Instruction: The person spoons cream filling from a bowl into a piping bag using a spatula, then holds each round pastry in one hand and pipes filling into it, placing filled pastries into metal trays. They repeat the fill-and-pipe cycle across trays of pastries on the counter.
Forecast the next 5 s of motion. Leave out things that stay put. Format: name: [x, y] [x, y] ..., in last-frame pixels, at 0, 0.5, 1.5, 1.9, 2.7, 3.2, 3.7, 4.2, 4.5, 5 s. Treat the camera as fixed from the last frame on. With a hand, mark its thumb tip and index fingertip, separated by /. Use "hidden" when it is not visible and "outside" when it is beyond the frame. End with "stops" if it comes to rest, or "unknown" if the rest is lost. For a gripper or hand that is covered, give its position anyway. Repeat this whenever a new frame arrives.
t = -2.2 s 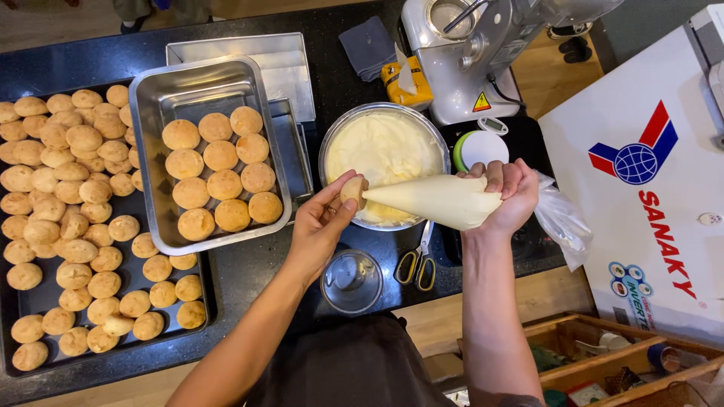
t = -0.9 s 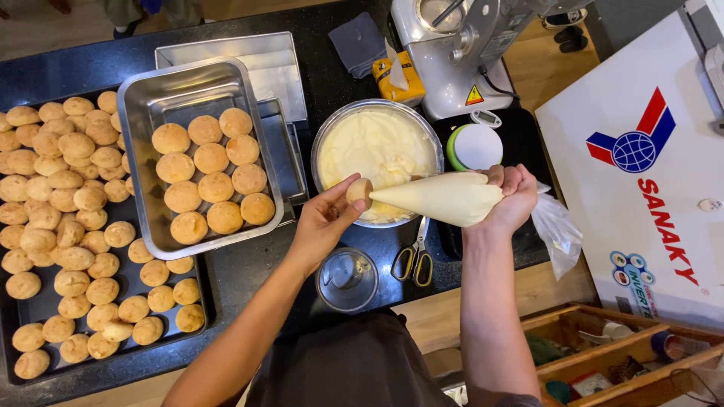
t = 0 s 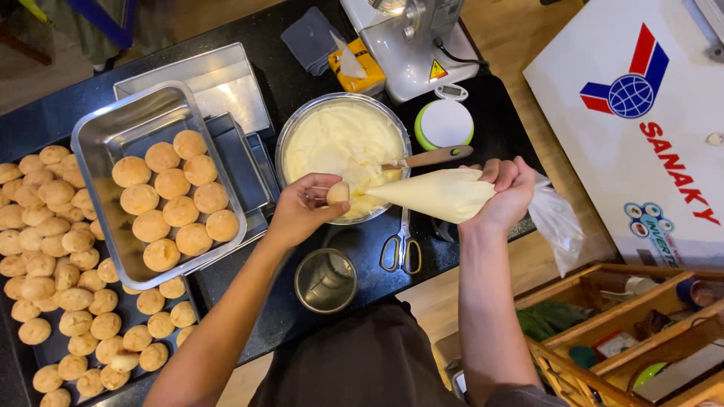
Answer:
cream-filled piping bag: [441, 193] [455, 198] [457, 199] [483, 183] [492, 184] [497, 185] [446, 200] [455, 201] [452, 198] [447, 195]
round golden pastry: [338, 194] [364, 222] [178, 114] [200, 115] [217, 113] stops
round golden pastry: hidden hidden hidden hidden hidden [130, 225] [280, 205] [334, 199] [341, 199] [349, 193]
left hand: [346, 209]/[342, 183] [364, 238]/[366, 213] [193, 128]/[170, 106] [202, 114]/[182, 101] [143, 217]/[133, 206] [139, 225]/[135, 226] [262, 215]/[264, 194] [335, 217]/[331, 179] [349, 216]/[340, 178] [357, 209]/[349, 175]
right hand: [520, 160]/[504, 189] [539, 171]/[519, 199] [524, 190]/[516, 212] [519, 169]/[511, 179] unknown

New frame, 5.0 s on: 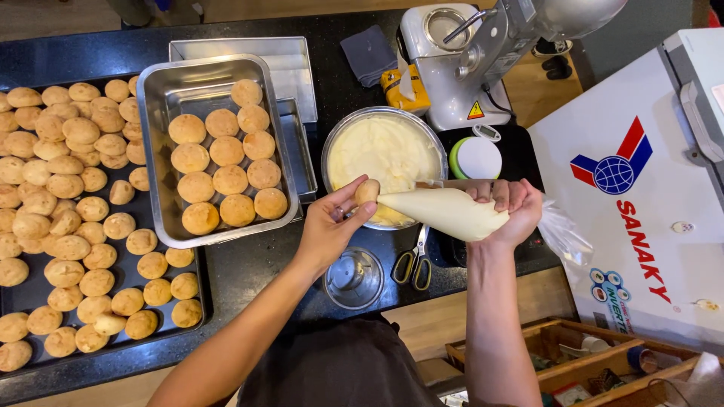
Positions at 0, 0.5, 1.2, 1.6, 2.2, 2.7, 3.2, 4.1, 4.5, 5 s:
cream-filled piping bag: [450, 211] [452, 212] [447, 214] [447, 214] [447, 215] [446, 217] [443, 219] [466, 217] [465, 218] [446, 218]
round golden pastry: [366, 192] [367, 192] [369, 193] [368, 194] [368, 192] [369, 198] [368, 199] [379, 217] [381, 212] [370, 190]
left hand: [373, 207]/[367, 176] [375, 206]/[369, 176] [375, 207]/[370, 179] [376, 206]/[371, 179] [376, 207]/[371, 177] [378, 211]/[375, 190] [378, 213]/[376, 191] [377, 232]/[387, 202] [388, 232]/[387, 204] [373, 192]/[379, 183]
right hand: [526, 181]/[515, 211] [526, 187]/[511, 213] [521, 188]/[506, 215] [521, 188]/[506, 216] [519, 193]/[505, 216] [514, 196]/[502, 219] [510, 194]/[500, 221] [536, 208]/[524, 225] [533, 211]/[522, 228] [508, 209]/[504, 231]

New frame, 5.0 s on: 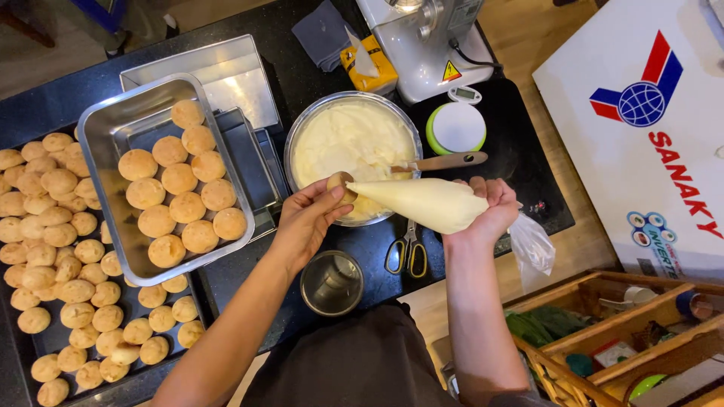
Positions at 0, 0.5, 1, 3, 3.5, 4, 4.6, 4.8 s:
cream-filled piping bag: [428, 202] [448, 213] [466, 218] hidden [445, 190] stops
round golden pastry: [340, 187] [313, 177] [106, 138] [156, 107] stops
round golden pastry: hidden hidden hidden [192, 225] [282, 195] [329, 181] [340, 185] [340, 184]
left hand: [337, 190]/[346, 178] [305, 183]/[313, 174] [127, 143]/[115, 128] [168, 204]/[167, 196] [259, 203]/[256, 172] [314, 197]/[319, 164] [333, 200]/[334, 170] [334, 199]/[335, 169]
right hand: [495, 182]/[493, 208] [531, 201]/[507, 223] [567, 204]/[535, 229] unknown

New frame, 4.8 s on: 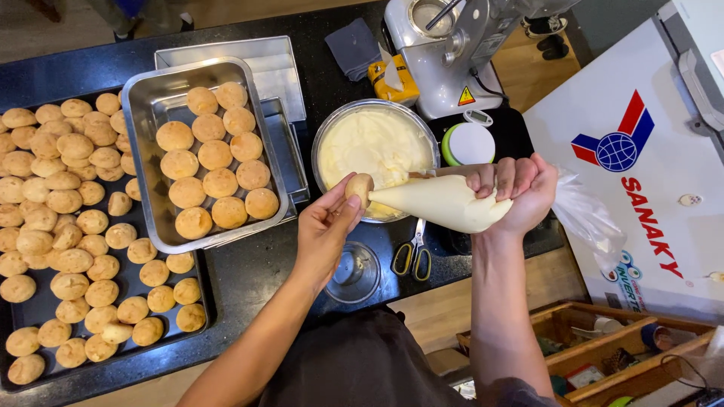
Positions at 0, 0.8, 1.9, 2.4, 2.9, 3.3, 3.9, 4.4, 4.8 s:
cream-filled piping bag: [450, 201] [454, 200] [464, 202] [473, 208] [476, 207] [478, 209] [483, 191] [491, 210] [497, 233]
round golden pastry: [231, 96] [231, 96] [231, 96] [231, 96] [231, 96] [231, 96] [175, 92] outside outside
round golden pastry: [201, 101] [201, 101] [201, 101] [201, 101] [201, 101] [201, 101] [146, 102] outside [47, 2]
round golden pastry: [359, 189] [362, 192] [367, 212] [264, 138] [159, 101] [151, 107] [130, 113] outside [28, 23]
deep stainless steel tray: [205, 155] [205, 155] [205, 155] [205, 155] [205, 155] [186, 153] [165, 155] [24, 133] [87, 45]
left hand: [355, 201]/[354, 176] [360, 202]/[360, 180] [370, 225]/[376, 200] [256, 135]/[259, 122] [167, 98]/[149, 83] [116, 141]/[108, 164] [119, 158]/[130, 178] outside [53, 61]/[61, 83]
right hand: [541, 156]/[520, 196] [538, 162]/[520, 192] [538, 184]/[526, 205] [547, 193]/[534, 213] [545, 189]/[537, 209] [552, 192]/[542, 209] [555, 184]/[537, 195] [564, 201]/[552, 220] [572, 229]/[562, 249]

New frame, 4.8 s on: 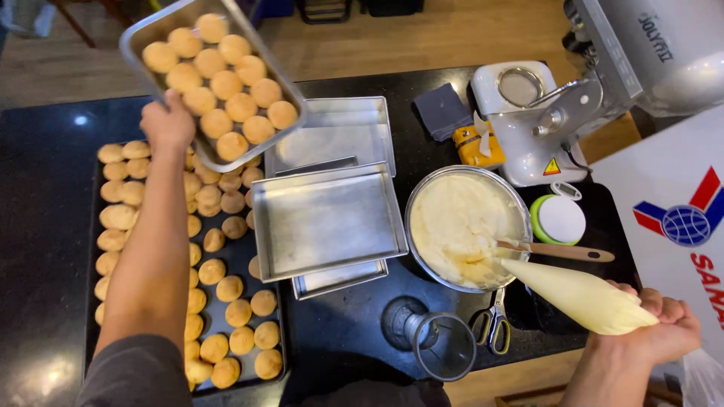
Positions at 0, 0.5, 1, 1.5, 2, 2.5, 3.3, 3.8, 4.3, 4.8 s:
cream-filled piping bag: [583, 297] [569, 307] [552, 295] [550, 287] [559, 288] [566, 310] [551, 285] [554, 290] [556, 295] [556, 296]
round golden pastry: [212, 27] [338, 65] [342, 68] [357, 75] stops
round golden pastry: [185, 42] [317, 62] [321, 64] [336, 73] stops
round golden pastry: [159, 57] [297, 65] [299, 67] [315, 72] stops
deep stainless steel tray: [214, 83] [319, 99] [320, 103] [337, 105] stops
rectangular aluminium pan frame: [328, 220] [328, 220] [328, 220] [328, 220] [342, 231] [300, 263] stops
flat aluminium pan base plate: [329, 223] [329, 223] [329, 223] [329, 223] [349, 244] [301, 266] stops
small aluminium baking pan: [339, 277] [339, 277] [339, 277] [339, 277] [339, 277] [339, 277] [334, 294] [335, 317] [333, 297] [330, 284]
left hand: [174, 92]/[173, 109] [285, 85]/[274, 103] [291, 99]/[282, 108] [282, 114]/[269, 123] [330, 174]/[316, 177] [249, 196]/[241, 195] [277, 287]/[277, 288] [293, 319]/[280, 314] [288, 329]/[278, 306] [281, 328]/[273, 301]
right hand: [671, 306]/[660, 326] [661, 319]/[645, 338] [635, 302]/[619, 321] [638, 298]/[622, 310] [658, 294]/[645, 308] [665, 324]/[648, 338] [649, 295]/[635, 307] [652, 302]/[639, 314] [652, 305]/[640, 318] [651, 307]/[638, 321]

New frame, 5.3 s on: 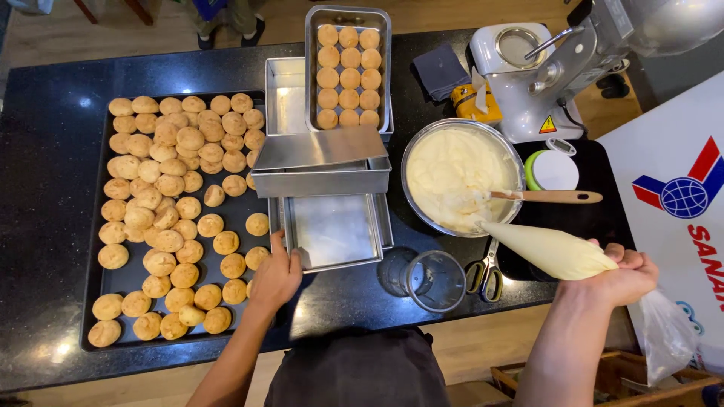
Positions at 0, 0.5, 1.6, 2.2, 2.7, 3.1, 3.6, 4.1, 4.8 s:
cream-filled piping bag: [552, 251] [549, 248] [541, 241] [543, 239] [546, 244] [551, 242] [541, 231] [521, 217] [505, 157]
rectangular aluminium pan frame: [321, 165] [323, 170] [313, 176] [327, 206] [322, 198] [321, 208] stops
flat aluminium pan base plate: [320, 148] [320, 148] [320, 148] [320, 148] [320, 148] [312, 121] [241, 62] [307, 219] [342, 219]
left hand: [294, 250]/[280, 232] [260, 150]/[252, 163] [252, 209]/[242, 191] [276, 212]/[269, 200] [267, 197]/[269, 189] [267, 140]/[260, 142] [175, 105]/[175, 100] [229, 235]/[231, 233] [534, 177]/[531, 107]
right hand: [644, 257]/[630, 267] [638, 251]/[627, 263] [627, 242]/[614, 253] [626, 244]/[615, 254] [630, 252]/[618, 261] [634, 248]/[622, 257] [624, 231]/[612, 243] [596, 201]/[583, 216] [483, 117]/[472, 134]

